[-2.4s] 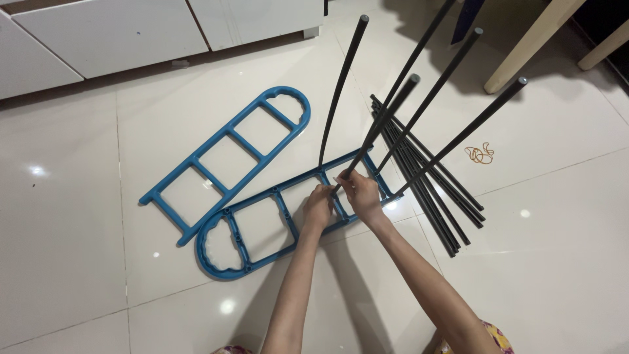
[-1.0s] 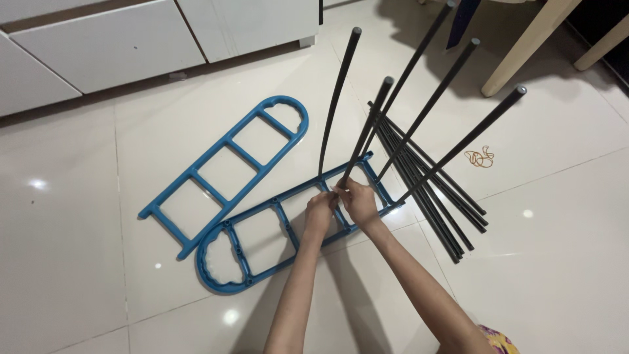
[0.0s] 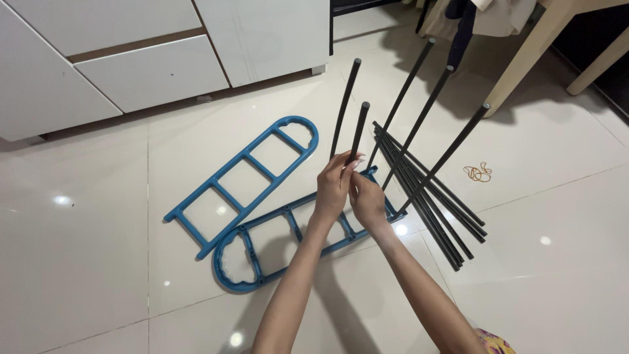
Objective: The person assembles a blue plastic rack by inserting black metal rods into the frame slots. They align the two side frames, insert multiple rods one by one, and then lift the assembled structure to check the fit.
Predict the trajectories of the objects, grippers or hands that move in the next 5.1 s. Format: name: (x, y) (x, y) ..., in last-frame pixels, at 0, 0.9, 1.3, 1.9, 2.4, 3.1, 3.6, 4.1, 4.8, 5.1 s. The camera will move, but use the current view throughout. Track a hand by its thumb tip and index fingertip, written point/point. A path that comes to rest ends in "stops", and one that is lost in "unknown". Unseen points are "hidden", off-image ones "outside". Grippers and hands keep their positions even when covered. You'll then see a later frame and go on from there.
black metal rod: hidden hidden hidden hidden hidden (426, 185) (489, 135) (514, 110) (396, 188) (409, 167)
left hand: (354, 162)/(358, 154) (353, 175)/(355, 169) (344, 202)/(339, 190) (432, 220)/(436, 207) (438, 229)/(445, 218) (441, 229)/(441, 210) (472, 209)/(467, 200) (436, 206)/(432, 199) (367, 220)/(360, 212) (343, 241)/(339, 230)
right hand: (351, 182)/(350, 181) (351, 187)/(349, 181) (378, 202)/(380, 199) (442, 220)/(446, 208) (462, 231)/(469, 219) (459, 231)/(462, 227) (462, 212)/(461, 208) (414, 206)/(419, 199) (359, 220)/(358, 212) (358, 222)/(360, 218)

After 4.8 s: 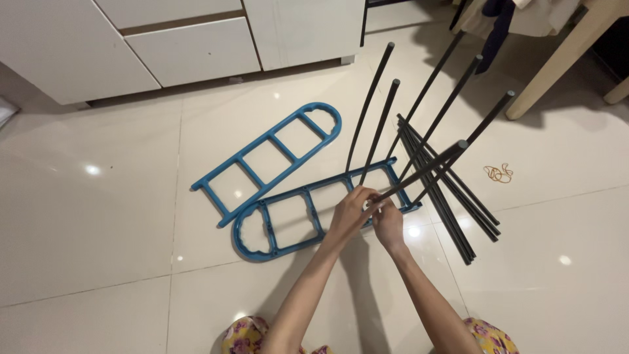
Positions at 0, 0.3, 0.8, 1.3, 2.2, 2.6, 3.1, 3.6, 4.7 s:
black metal rod: (415, 177) (427, 157) (416, 151) (415, 157) (409, 146) (411, 149) stops
left hand: (383, 203)/(377, 196) (356, 225)/(354, 214) (350, 233)/(356, 224) (354, 231)/(360, 220) (369, 208)/(371, 191) (389, 194)/(387, 185) (388, 193)/(387, 186) stops
right hand: (374, 206)/(374, 198) (373, 207)/(375, 204) (373, 213)/(374, 212) (372, 213)/(373, 210) (373, 210)/(375, 206) (377, 208)/(379, 208) stops

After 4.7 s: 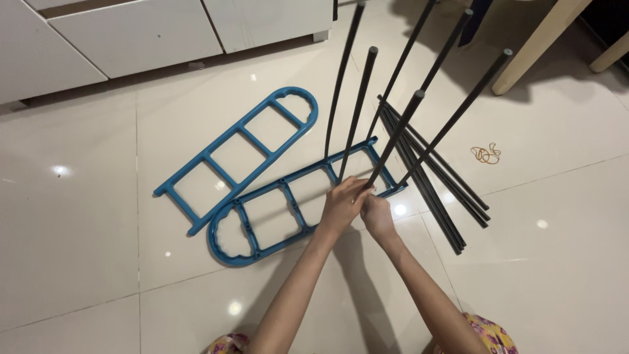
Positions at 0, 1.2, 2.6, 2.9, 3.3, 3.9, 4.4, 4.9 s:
blue plastic side frame: (294, 205) (294, 205) (293, 193) (302, 200) (307, 196) (299, 192) (286, 196) (286, 204)
black metal rod: (391, 146) (373, 137) (390, 101) stops
left hand: (369, 191)/(370, 183) (361, 179)/(362, 174) (330, 212)/(329, 204) (346, 210)/(343, 201) (347, 211)/(345, 196) (329, 209)/(335, 197) (310, 218)/(314, 211) (315, 221)/(318, 216)
right hand: (362, 201)/(362, 202) (356, 188)/(357, 193) (353, 207)/(359, 188) (354, 194)/(365, 175) (349, 200)/(361, 179) (351, 210)/(357, 187) (361, 220)/(370, 200) (357, 225)/(361, 202)

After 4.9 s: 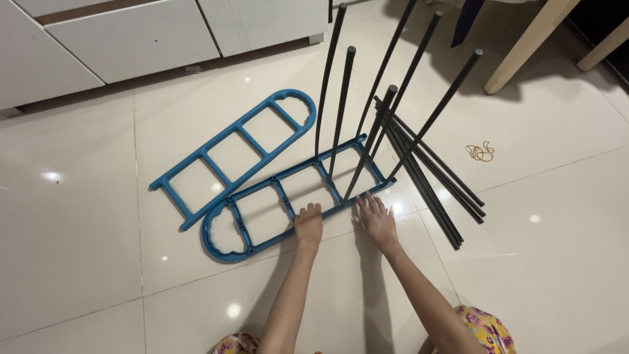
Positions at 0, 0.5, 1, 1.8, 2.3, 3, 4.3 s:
blue plastic side frame: (285, 201) (287, 199) (278, 187) (256, 171) (257, 168) (265, 165) (277, 204)
left hand: (314, 217)/(316, 212) (319, 216)/(323, 207) (312, 205)/(329, 190) (313, 197)/(293, 189) (314, 194)/(293, 188) (304, 196)/(303, 191) (316, 218)/(320, 205)
right hand: (355, 219)/(358, 196) (355, 219)/(358, 196) (353, 215)/(353, 188) (352, 204)/(356, 179) (354, 200)/(357, 178) (356, 216)/(356, 190) (361, 215)/(366, 190)

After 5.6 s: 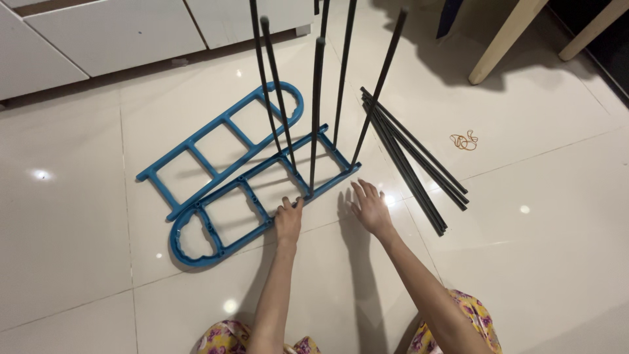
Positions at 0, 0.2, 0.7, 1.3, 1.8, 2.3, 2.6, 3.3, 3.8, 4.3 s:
blue plastic side frame: (255, 202) (254, 203) (244, 175) (237, 157) (231, 140) (226, 126) (206, 121) (202, 127) (182, 143) (117, 172)
black metal rod: (316, 116) (316, 116) (316, 116) (316, 116) (316, 116) (316, 116) (316, 116) (316, 116) (321, 185) (272, 204)
left hand: (291, 211)/(297, 199) (293, 211)/(299, 197) (287, 194)/(296, 183) (310, 186)/(285, 191) (308, 166)/(302, 169) (291, 155)/(287, 167) (273, 167)/(269, 173) (245, 194)/(240, 194) (238, 207)/(231, 193) (235, 224)/(221, 194)
right hand: (350, 205)/(354, 183) (343, 206)/(343, 180) (340, 205)/(342, 177) (341, 201)/(344, 184) (333, 197)/(338, 187) (304, 207)/(308, 197) (287, 214)/(289, 202) (308, 204)/(315, 187) (381, 151)/(383, 151) (333, 167)/(338, 168)

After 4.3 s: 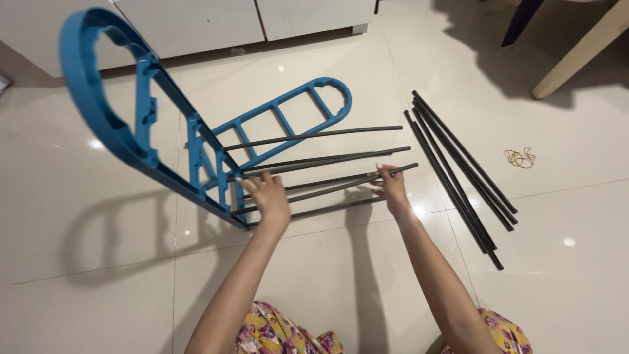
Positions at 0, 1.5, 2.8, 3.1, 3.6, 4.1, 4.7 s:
blue plastic side frame: (182, 143) (155, 149) stops
blue plastic side frame: (267, 131) (266, 125) (390, 81) (407, 86) (436, 78) (441, 58) (457, 74)
black metal rod: (326, 190) (295, 194) stops
left hand: (277, 207)/(268, 177) (311, 128)/(310, 125) (377, 106)/(388, 88) (383, 101)/(397, 82) (390, 69)/(388, 45) (384, 159)/(378, 145) (358, 183)/(367, 173)
right hand: (378, 166)/(382, 167) (338, 135)/(338, 125) (409, 101)/(421, 87) (420, 115)/(443, 104) (452, 102)/(461, 90) (450, 107)/(450, 104) (420, 131)/(444, 115)

